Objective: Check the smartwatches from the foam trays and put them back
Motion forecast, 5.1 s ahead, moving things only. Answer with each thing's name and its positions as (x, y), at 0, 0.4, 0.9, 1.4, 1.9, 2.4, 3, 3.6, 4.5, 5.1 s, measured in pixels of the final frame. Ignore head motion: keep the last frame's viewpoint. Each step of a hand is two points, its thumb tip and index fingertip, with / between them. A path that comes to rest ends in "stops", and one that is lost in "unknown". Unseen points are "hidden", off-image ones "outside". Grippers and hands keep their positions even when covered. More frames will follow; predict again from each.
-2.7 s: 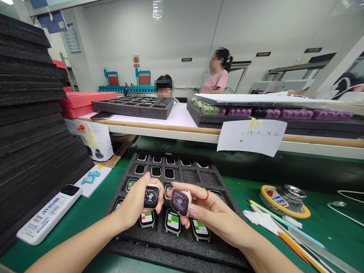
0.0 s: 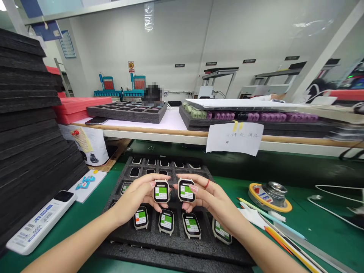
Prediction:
square smartwatch: (162, 191) (183, 178) (180, 177) stops
square smartwatch: (187, 190) (201, 175) (200, 176) stops
square smartwatch: (150, 172) (150, 172) (150, 172) (151, 169) (139, 188) (143, 192) (142, 194) (142, 196) (142, 195) (148, 188)
square smartwatch: (163, 173) (163, 173) (163, 173) (164, 173) (166, 183) (164, 198) (166, 196) (164, 198) (164, 199) (172, 188)
left hand: (158, 181)/(168, 178) (189, 189)/(187, 173) (157, 163)/(152, 165) (156, 172)/(153, 167) (140, 163)/(153, 187) (146, 168)/(155, 193) (147, 170)/(153, 196) (146, 170)/(153, 197) (146, 170)/(153, 195) (148, 167)/(159, 185)
right hand: (188, 185)/(177, 177) (198, 181)/(192, 168) (178, 169)/(173, 168) (163, 175)/(163, 173) (176, 184)/(166, 164) (177, 201)/(162, 181) (176, 200)/(164, 180) (176, 202)/(161, 183) (177, 203)/(162, 182) (177, 183)/(168, 171)

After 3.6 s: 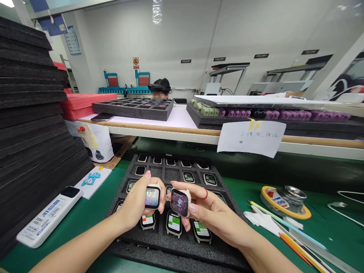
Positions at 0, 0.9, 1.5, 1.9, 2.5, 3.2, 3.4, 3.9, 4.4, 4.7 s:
square smartwatch: (152, 197) (152, 197) (158, 189) (168, 191) (168, 193) (157, 174) (156, 175) (155, 173) stops
square smartwatch: (180, 202) (180, 204) (187, 191) (189, 191) (188, 193) (177, 170) (171, 176) stops
square smartwatch: (140, 170) (140, 170) (140, 170) (140, 170) (140, 170) (138, 170) (138, 170) (137, 170) (153, 172) (150, 168)
square smartwatch: (202, 165) (202, 165) (202, 165) (202, 165) (202, 165) (202, 165) (202, 165) (202, 165) (185, 178) (186, 185)
left hand: (155, 169)/(162, 198) (154, 169)/(162, 196) (156, 166)/(167, 185) (167, 192)/(175, 179) (170, 191)/(175, 180) (161, 182)/(164, 163) (159, 181)/(162, 167) (145, 171)/(137, 172) (157, 173)/(151, 169) (162, 164)/(159, 167)
right hand: (188, 205)/(171, 184) (189, 206)/(172, 183) (189, 185)/(177, 170) (187, 185)/(178, 175) (185, 189)/(177, 178) (173, 177)/(168, 163) (173, 175)/(167, 167) (198, 161)/(200, 159) (179, 172)/(177, 169) (189, 176)/(175, 163)

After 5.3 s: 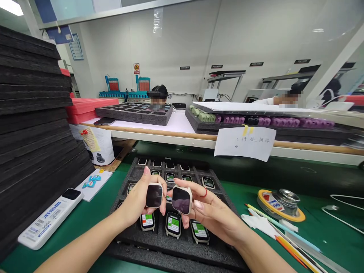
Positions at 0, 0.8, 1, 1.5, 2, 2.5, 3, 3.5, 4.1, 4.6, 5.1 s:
square smartwatch: (154, 196) (154, 194) (153, 196) (152, 195) (154, 195) (153, 193) (165, 190) (167, 191) (166, 191) (137, 167) (139, 173)
square smartwatch: (181, 200) (182, 202) (182, 202) (181, 200) (181, 201) (182, 198) (188, 190) (186, 193) (189, 189) (204, 168) (200, 168)
left hand: (151, 166)/(165, 194) (153, 169)/(163, 196) (153, 170)/(162, 196) (153, 171)/(160, 196) (154, 172)/(163, 196) (153, 169)/(161, 195) (167, 191)/(173, 179) (168, 195)/(176, 180) (167, 187)/(173, 177) (143, 173)/(143, 162) (146, 166)/(144, 166)
right hand: (193, 202)/(175, 182) (192, 208)/(176, 187) (192, 207)/(177, 186) (189, 205)/(175, 184) (189, 207)/(174, 187) (188, 201)/(174, 183) (188, 187)/(178, 177) (184, 191)/(176, 180) (189, 186)/(179, 173) (197, 173)/(196, 163) (199, 163)/(197, 158)

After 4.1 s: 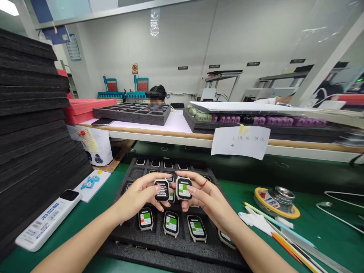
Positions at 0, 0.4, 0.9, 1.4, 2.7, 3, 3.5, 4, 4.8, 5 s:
square smartwatch: (162, 190) (135, 167) (136, 173) stops
square smartwatch: (184, 188) (201, 167) (197, 168) stops
square smartwatch: (168, 165) (168, 165) (168, 165) hidden (150, 191) (151, 193) (149, 192) stops
square smartwatch: (183, 166) (183, 166) (183, 166) (185, 165) (172, 192) (173, 195) (174, 193) (174, 193) (174, 195) (174, 191)
left hand: (164, 186)/(171, 177) (141, 173)/(142, 162) (145, 166)/(142, 166) unknown
right hand: (186, 185)/(176, 173) (195, 172)/(193, 162) (197, 163)/(195, 158) (178, 159)/(180, 157) (185, 201)/(171, 180) (184, 202)/(170, 184) (185, 199)/(172, 182) (186, 200)/(173, 183) (185, 200)/(171, 182) (184, 198)/(172, 181)

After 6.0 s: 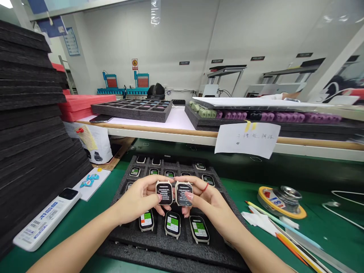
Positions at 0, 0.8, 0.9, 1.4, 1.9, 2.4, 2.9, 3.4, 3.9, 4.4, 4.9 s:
square smartwatch: (164, 193) (165, 189) (164, 180) (169, 163) stops
square smartwatch: (184, 194) (197, 181) (202, 173) (188, 164) (183, 165) stops
square smartwatch: (140, 159) (140, 159) (140, 159) (140, 159) (137, 161) (135, 163) (141, 200) (147, 200) stops
square smartwatch: (156, 161) (156, 161) (156, 161) (155, 162) (154, 162) (173, 165) (182, 198) (180, 205) stops
left hand: (165, 198)/(174, 183) (166, 182)/(173, 178) (171, 186)/(172, 172) (169, 161)/(168, 155) (144, 157)/(142, 154) (157, 158)/(154, 165) (151, 161)/(160, 193) (153, 169)/(160, 197) (153, 170)/(161, 197) (154, 171)/(161, 199) (155, 171)/(162, 199)
right hand: (183, 191)/(175, 180) (190, 182)/(184, 167) (190, 178)/(187, 162) (180, 160)/(178, 154) (151, 157)/(153, 154) (167, 157)/(164, 159) (190, 197)/(176, 173) (189, 208)/(172, 182) (190, 210)/(172, 184) (191, 209)/(173, 185) (190, 207)/(172, 182)

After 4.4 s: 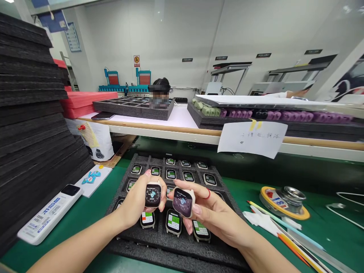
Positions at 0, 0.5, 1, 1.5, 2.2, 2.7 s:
square smartwatch: (152, 196) (153, 196) (153, 196) (152, 194) (166, 191) (168, 192)
square smartwatch: (183, 202) (183, 201) (182, 201) (184, 198) (188, 190) (188, 192)
left hand: (156, 169)/(163, 197) (157, 169)/(164, 197) (155, 168)/(165, 196) (154, 165)/(162, 194) (162, 172)/(171, 181) (166, 187)/(175, 183)
right hand: (194, 208)/(175, 183) (193, 205)/(175, 181) (192, 206)/(174, 180) (192, 199)/(175, 177) (189, 185)/(177, 175) (187, 189)/(178, 178)

